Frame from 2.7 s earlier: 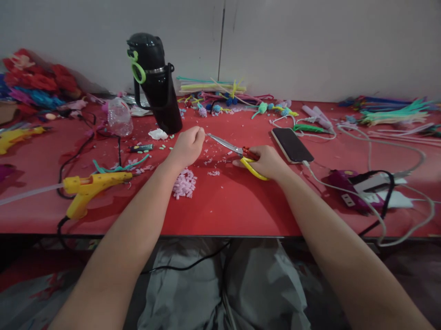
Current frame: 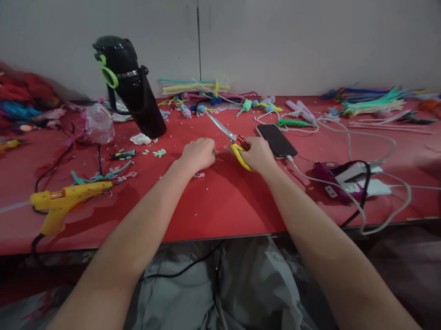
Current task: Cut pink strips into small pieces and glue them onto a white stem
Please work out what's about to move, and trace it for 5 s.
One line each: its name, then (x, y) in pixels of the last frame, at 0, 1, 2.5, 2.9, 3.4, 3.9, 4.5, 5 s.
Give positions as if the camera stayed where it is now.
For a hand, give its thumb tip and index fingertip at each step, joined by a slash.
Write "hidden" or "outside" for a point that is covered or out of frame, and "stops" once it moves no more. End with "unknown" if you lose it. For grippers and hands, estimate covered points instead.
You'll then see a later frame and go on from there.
scissors with yellow and red handles: (235, 140) (236, 130) (234, 143) (230, 151) stops
small pink strip piece: (216, 152) (218, 153) (196, 137) (189, 132) stops
left hand: (231, 151)/(231, 151) (235, 150)/(233, 149) (213, 132)/(210, 139) (206, 127)/(203, 135) stops
right hand: (244, 145)/(265, 150) (236, 149)/(252, 147) (240, 151)/(261, 151) (238, 159)/(259, 157) stops

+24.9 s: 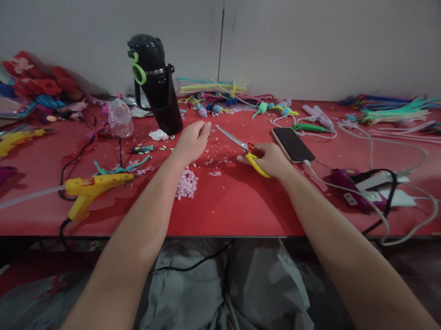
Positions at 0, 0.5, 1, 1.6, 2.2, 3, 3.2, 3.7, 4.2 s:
small pink strip piece: (213, 129) (213, 129) (213, 129) (213, 129) (213, 129) (212, 130) (212, 129) (193, 164) (194, 167)
left hand: (231, 119)/(222, 135) (232, 119)/(222, 136) (229, 120)/(221, 135) (230, 120)/(221, 135) (232, 119)/(222, 134) (231, 119)/(221, 134) (230, 119)/(221, 134) (216, 153)/(202, 154) (212, 161)/(210, 162)

